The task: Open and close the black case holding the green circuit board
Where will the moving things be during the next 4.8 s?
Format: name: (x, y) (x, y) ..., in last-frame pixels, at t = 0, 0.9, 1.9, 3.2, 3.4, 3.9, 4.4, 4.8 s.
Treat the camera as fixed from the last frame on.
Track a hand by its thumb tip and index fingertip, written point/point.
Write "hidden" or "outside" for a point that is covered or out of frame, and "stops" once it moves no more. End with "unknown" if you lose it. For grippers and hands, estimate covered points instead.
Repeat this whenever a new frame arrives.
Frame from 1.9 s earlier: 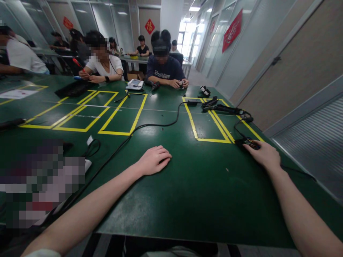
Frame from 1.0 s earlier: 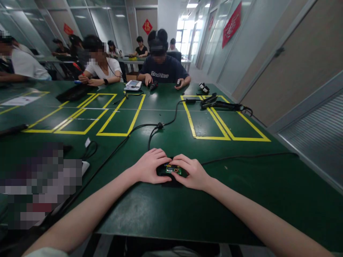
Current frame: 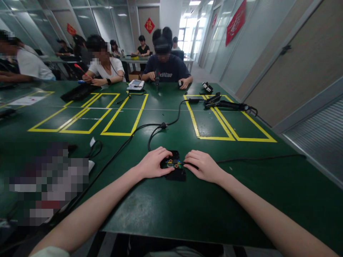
green circuit board with black power cord: (174, 163) (174, 158) (173, 154) (171, 157) (172, 161) (172, 165) stops
black case base half: (175, 176) (175, 176) (175, 176) (175, 176) (175, 176) (175, 176) (173, 168) (173, 168)
left hand: (173, 169)/(172, 160) (172, 162)/(172, 157) (157, 152)/(156, 152) (154, 153)/(147, 158) (155, 155)/(148, 160) (155, 159)/(149, 162) (155, 161)/(150, 163) (156, 163)/(150, 165)
right hand: (184, 165)/(184, 166) (182, 158)/(181, 158) (197, 151)/(200, 154) (199, 151)/(205, 160) (199, 152)/(205, 161) (197, 155)/(204, 164) (196, 162)/(204, 167) (197, 164)/(205, 168)

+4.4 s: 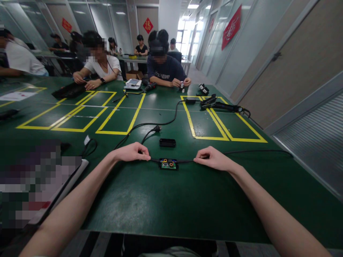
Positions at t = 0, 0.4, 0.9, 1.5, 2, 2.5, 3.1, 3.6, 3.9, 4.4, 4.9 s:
green circuit board with black power cord: (168, 164) (168, 164) (169, 165) (169, 165) (170, 158) (169, 157) (169, 158) (170, 159) (170, 159) (169, 159) hidden
black case lid half: (167, 143) (167, 143) (167, 143) (167, 143) (167, 143) (171, 147) (173, 151) (173, 152) (173, 152) (172, 152) (173, 158)
left hand: (151, 160)/(146, 162) (152, 162)/(146, 164) (159, 161)/(145, 163) (158, 163)/(147, 164) (160, 155)/(157, 148) (165, 164)/(166, 148) stops
right hand: (191, 161)/(199, 166) (192, 163)/(200, 167) (182, 163)/(195, 169) (182, 165)/(196, 169) (185, 150)/(186, 153) (181, 153)/(174, 149) (183, 152)/(177, 154) (183, 153)/(177, 152) (184, 153)/(177, 152) (184, 154)/(178, 152) (184, 155)/(178, 146)

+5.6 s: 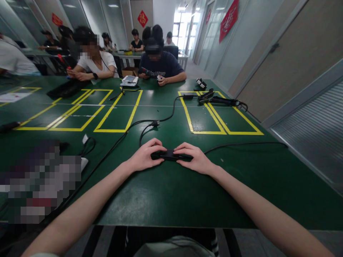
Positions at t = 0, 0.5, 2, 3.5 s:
left hand: (162, 159)/(166, 153) (164, 156)/(166, 151) (170, 160)/(171, 154) (172, 161)/(167, 156)

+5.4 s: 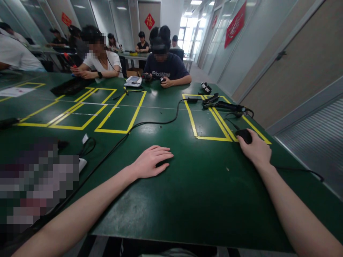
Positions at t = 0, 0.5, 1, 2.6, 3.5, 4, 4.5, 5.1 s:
green circuit board with black power cord: hidden hidden hidden (235, 138) (176, 172) (175, 172) (175, 173) (172, 166)
black case base half: hidden (239, 140) hidden (228, 140) (173, 185) stops
black case lid half: hidden (245, 138) hidden (243, 143) (176, 163) (176, 163) (176, 162) (174, 154)
left hand: (168, 164)/(175, 158) (167, 163)/(173, 158) (167, 163)/(172, 159) (167, 164)/(170, 162) (173, 177)/(172, 168) (173, 177)/(172, 169) (173, 179)/(172, 170) (170, 171)/(169, 163)

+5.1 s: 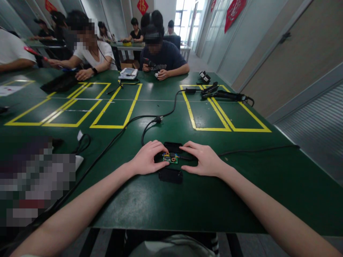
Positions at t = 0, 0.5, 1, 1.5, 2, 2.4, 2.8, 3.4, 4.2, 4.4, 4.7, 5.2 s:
black case base half: (170, 176) (170, 174) (170, 170) (171, 170) (171, 170) (171, 170) (171, 170) (171, 170) (170, 163) stops
left hand: (169, 163)/(168, 156) (162, 160)/(164, 152) (160, 160)/(163, 153) (160, 159)/(164, 151) (159, 158)/(163, 151) (160, 157)/(155, 157) (160, 156)/(157, 157) (159, 163)/(155, 164) stops
right hand: (180, 167)/(177, 150) (176, 184)/(174, 167) (177, 174)/(178, 166) (181, 157)/(175, 149) (181, 159)/(178, 148) (182, 156)/(185, 157) (182, 154)/(184, 157) (184, 158)/(187, 165) (183, 156)/(180, 159) (182, 157)/(180, 160) stops

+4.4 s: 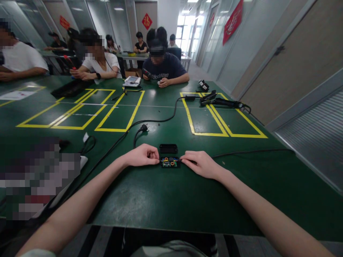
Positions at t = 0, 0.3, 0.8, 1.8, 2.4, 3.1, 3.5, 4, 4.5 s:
black case lid half: (168, 148) (168, 148) (168, 148) (168, 148) (169, 148) (171, 152) (171, 153) (168, 157) (170, 160)
left hand: (161, 164)/(156, 164) (162, 162)/(157, 164) (160, 163)/(156, 164) (163, 161)/(157, 163) (162, 160)/(164, 151) (162, 161)/(166, 159) (163, 161)/(165, 160) (161, 161)/(165, 152) (163, 168)/(167, 157)
right hand: (182, 160)/(179, 163) (181, 158)/(181, 165) (181, 158)/(181, 165) (179, 159)/(181, 164) (180, 155)/(178, 146) (179, 157)/(180, 153) (179, 157)/(177, 151) (179, 162)/(177, 158) (178, 165)/(177, 159)

